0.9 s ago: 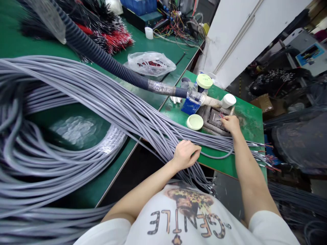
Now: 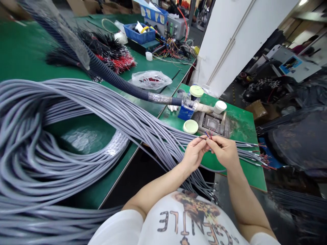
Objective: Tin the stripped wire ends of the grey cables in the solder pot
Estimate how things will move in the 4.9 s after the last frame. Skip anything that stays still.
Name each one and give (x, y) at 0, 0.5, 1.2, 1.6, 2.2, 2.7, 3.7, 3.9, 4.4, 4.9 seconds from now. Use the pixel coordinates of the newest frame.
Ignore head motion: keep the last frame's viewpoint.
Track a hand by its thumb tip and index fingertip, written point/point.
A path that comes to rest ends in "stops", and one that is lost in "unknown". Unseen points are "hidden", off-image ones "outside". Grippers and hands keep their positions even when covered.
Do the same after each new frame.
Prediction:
grey cable with stripped wire ends: (215, 171) (213, 169) (221, 172) (222, 175) (222, 176) (221, 182) (215, 176) (214, 175) (216, 162) (226, 177)
left hand: (207, 140)/(208, 138) (205, 136)/(212, 139) (220, 152)/(222, 152) (219, 155)/(221, 157) (218, 159)/(219, 159) (217, 163)/(217, 165) (215, 159)/(216, 157) (212, 156)/(212, 153) (206, 148)/(208, 147) (213, 154)/(213, 154)
right hand: (208, 140)/(205, 142) (211, 149)/(210, 148) (215, 140)/(215, 141) (241, 131)/(236, 135) (217, 146)/(216, 147) (235, 135)/(235, 136) (212, 145)/(215, 149) (217, 146)/(217, 151) (222, 153)/(220, 150) (219, 149)/(218, 145)

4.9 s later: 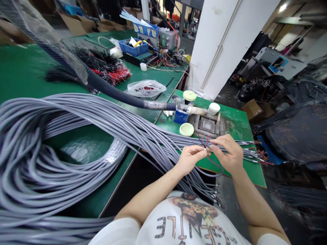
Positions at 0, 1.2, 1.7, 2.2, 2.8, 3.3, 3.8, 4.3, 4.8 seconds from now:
grey cable with stripped wire ends: (220, 173) (218, 171) (217, 173) (216, 171) (219, 182) (224, 162) (222, 174) (214, 155) (188, 129)
left hand: (207, 153)/(207, 153) (211, 152)/(210, 151) (213, 157)/(212, 157) (209, 150)/(207, 150) (201, 142)/(203, 144) (187, 135)/(188, 131) (192, 133)/(191, 133) (189, 124)/(186, 127) (163, 134)/(163, 133)
right hand: (212, 147)/(210, 144) (219, 145)/(218, 140) (208, 140)/(210, 143) (227, 128)/(228, 133) (206, 156)/(201, 156) (207, 128)/(203, 126) (201, 133)/(197, 130) (199, 124)/(196, 124) (193, 118)/(192, 119)

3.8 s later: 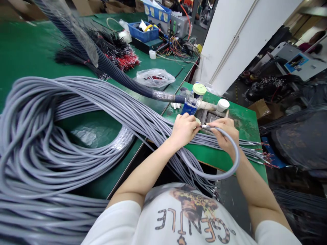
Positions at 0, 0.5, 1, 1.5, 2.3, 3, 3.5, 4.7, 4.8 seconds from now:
grey cable with stripped wire ends: (230, 173) (222, 153) (196, 124) (192, 126) (199, 126) hidden hidden (220, 176) (220, 176)
left hand: (201, 128)/(199, 128) (200, 119)/(195, 122) (171, 127)/(171, 126) (172, 128)/(173, 126) (172, 128)/(173, 127) (174, 128)/(173, 127) (174, 127)/(173, 126) (226, 157)/(222, 158) (225, 156)/(221, 158)
right hand: (212, 129)/(207, 126) (209, 120)/(207, 119) (202, 113)/(201, 114) (199, 112)/(197, 114) (209, 110)/(208, 112) unknown

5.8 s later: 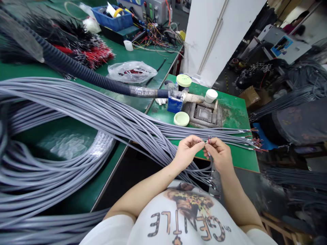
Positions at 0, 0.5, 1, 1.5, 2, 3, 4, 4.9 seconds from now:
grey cable with stripped wire ends: (211, 165) (214, 157) (215, 147) (215, 147) (214, 150) (217, 153) (220, 159) (241, 188)
left hand: (206, 143)/(202, 145) (198, 143)/(199, 142) (195, 142)/(196, 143) (195, 142)/(197, 143) (195, 143)/(196, 143) (195, 144)/(196, 144) stops
right hand: (206, 144)/(206, 146) (213, 121)/(215, 124) (207, 116)/(211, 118) (208, 116)/(211, 117) (209, 115)/(211, 120) (217, 122)/(216, 128) (224, 136)/(224, 139) (282, 178)/(282, 177)

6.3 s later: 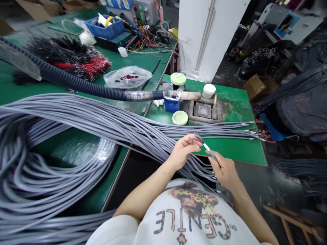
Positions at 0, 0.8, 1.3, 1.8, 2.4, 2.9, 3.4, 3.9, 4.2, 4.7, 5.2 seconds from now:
grey cable with stripped wire ends: (215, 158) (214, 162) (221, 155) (222, 174) (222, 175) (220, 163) (205, 159) (203, 148) (204, 148) (212, 147) (214, 147)
left hand: (200, 146)/(199, 143) (200, 148)/(201, 148) (208, 143)/(207, 144) (213, 146)/(215, 144) (211, 150)/(215, 147) (209, 139)/(208, 139) (185, 123)/(187, 123) (185, 138)/(188, 136) (186, 140)/(190, 137) stops
right hand: (211, 159)/(207, 153) (211, 165)/(202, 157) (212, 154)/(212, 149) (216, 154)/(211, 157) (214, 157)/(210, 160) (209, 146)/(213, 139) (187, 121)/(187, 121) (181, 113)/(182, 114) (182, 114)/(183, 115) (204, 104)/(205, 105) (206, 107)/(208, 108)

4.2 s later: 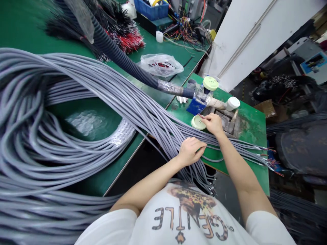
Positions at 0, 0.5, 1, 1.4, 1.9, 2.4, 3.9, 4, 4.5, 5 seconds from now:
grey cable with stripped wire ends: (215, 161) (221, 161) (221, 161) (220, 161) (228, 170) (236, 180) (245, 187) (235, 184) (240, 192) (239, 199)
left hand: (204, 148)/(208, 146) (204, 150)/(207, 147) (203, 150)/(206, 148) (203, 149)/(206, 148) (209, 146)/(213, 143) (232, 141)/(230, 139) (235, 165)/(236, 169) (233, 166)/(233, 171) (231, 172)/(233, 174) (232, 176)/(231, 176)
right hand: (202, 119)/(202, 120) (226, 117)/(226, 118) (225, 120)/(226, 120) (225, 120)/(225, 121) (236, 128)/(236, 129) (235, 145)/(234, 142) (251, 154)/(250, 163) (280, 162)/(279, 169) (232, 163)/(233, 158) (242, 162)/(237, 169)

